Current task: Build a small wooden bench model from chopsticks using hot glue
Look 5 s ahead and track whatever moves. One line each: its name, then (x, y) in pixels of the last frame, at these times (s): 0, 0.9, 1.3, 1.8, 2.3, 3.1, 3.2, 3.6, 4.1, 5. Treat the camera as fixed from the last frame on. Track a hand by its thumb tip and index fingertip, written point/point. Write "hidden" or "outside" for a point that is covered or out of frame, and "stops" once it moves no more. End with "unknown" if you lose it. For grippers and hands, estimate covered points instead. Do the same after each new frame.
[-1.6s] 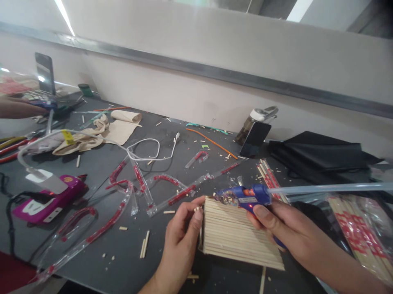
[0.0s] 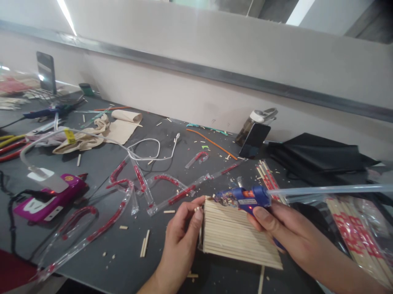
blue hot glue gun: (254, 201) (258, 198) (253, 199) (251, 200) (258, 198) (252, 198) (252, 199) (255, 198) (254, 198) (265, 197)
right hand: (250, 208)/(258, 231) (254, 204)/(258, 223) (251, 206)/(257, 227) (249, 207)/(261, 231) (254, 207)/(262, 227) (249, 206)/(260, 230) (250, 205)/(257, 228) (252, 205)/(263, 228) (250, 205)/(263, 229) (263, 205)/(270, 230)

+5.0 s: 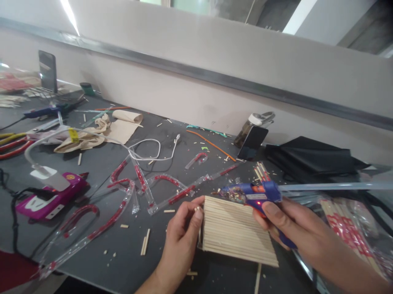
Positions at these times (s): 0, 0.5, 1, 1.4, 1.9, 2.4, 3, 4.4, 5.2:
blue hot glue gun: (262, 197) (287, 208) (313, 220) (336, 230) (332, 229) (331, 228) stops

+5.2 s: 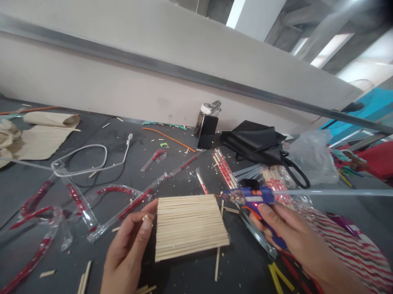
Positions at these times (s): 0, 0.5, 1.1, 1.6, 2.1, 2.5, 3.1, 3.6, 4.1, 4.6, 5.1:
blue hot glue gun: (259, 200) (259, 200) (257, 199) (258, 199) (257, 200) (259, 200) (258, 200) (285, 202) (263, 227) (255, 266) (255, 266)
short chopstick piece: (142, 288) (142, 288) (142, 288) (142, 288) (142, 288) (142, 288) (142, 288) (142, 288) (142, 288) (142, 288) outside
short chopstick piece: (146, 217) (145, 218) (145, 218) (145, 218) (145, 218) (145, 218) (145, 218) (144, 219) (113, 238) (42, 255) (82, 282)
left hand: (151, 218)/(154, 220) (152, 217)/(155, 219) (151, 218)/(154, 220) (151, 218)/(154, 221) (152, 219)/(155, 220) (151, 218)/(154, 220) (152, 219)/(155, 219) (151, 219)/(154, 220) (120, 235)/(130, 225) (63, 246)/(67, 248) (102, 270)/(114, 252)
right hand: (255, 204)/(258, 226) (255, 203)/(261, 227) (255, 204)/(262, 226) (255, 205)/(260, 225) (255, 206)/(259, 223) (256, 205)/(260, 224) (256, 205)/(261, 224) (284, 209)/(267, 219) (259, 238)/(263, 218) outside/(205, 291) outside

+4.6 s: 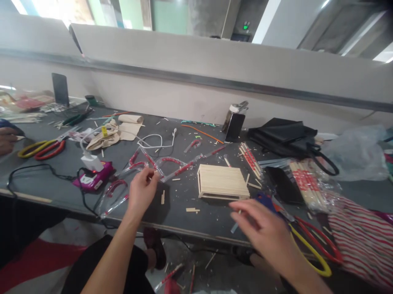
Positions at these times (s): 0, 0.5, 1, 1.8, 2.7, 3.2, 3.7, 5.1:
short chopstick piece: (191, 210) (192, 212) (211, 183) (210, 161) (207, 163) stops
short chopstick piece: (154, 172) (176, 179) (169, 183) stops
left hand: (159, 173)/(158, 177) (179, 182)/(182, 180) (210, 181)/(209, 195) (197, 164)/(203, 164) (201, 164)/(205, 163) stops
right hand: (237, 211)/(233, 205) (202, 213)/(199, 216) (215, 184)/(211, 177) (207, 160)/(207, 160) (204, 162)/(204, 163) stops

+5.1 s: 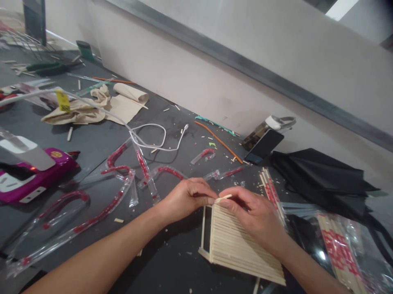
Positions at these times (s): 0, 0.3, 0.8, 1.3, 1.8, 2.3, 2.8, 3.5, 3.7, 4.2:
chopstick bench model: (241, 242) (241, 242) (241, 242) (241, 242) (241, 242) (241, 242) (244, 239) (256, 264) (260, 271) (273, 283)
short chopstick piece: (223, 198) (223, 199) (223, 198) (223, 197) (223, 192) (224, 192) (225, 194) (239, 215) (242, 219) (247, 224)
left hand: (217, 202)/(222, 202) (217, 201)/(222, 202) (217, 200)/(223, 202) (219, 201)/(223, 202) (221, 202)/(223, 202) (224, 204)/(224, 203) (224, 207)/(225, 202) (241, 228)/(244, 227) (244, 234)/(247, 233) (249, 239)/(250, 235)
right hand: (222, 199)/(219, 201) (223, 201)/(218, 198) (222, 201)/(218, 201) (222, 200)/(218, 202) (223, 198)/(219, 200) (226, 200)/(222, 204) (301, 233)/(291, 215) outside/(303, 279) outside/(311, 288) outside/(341, 293)

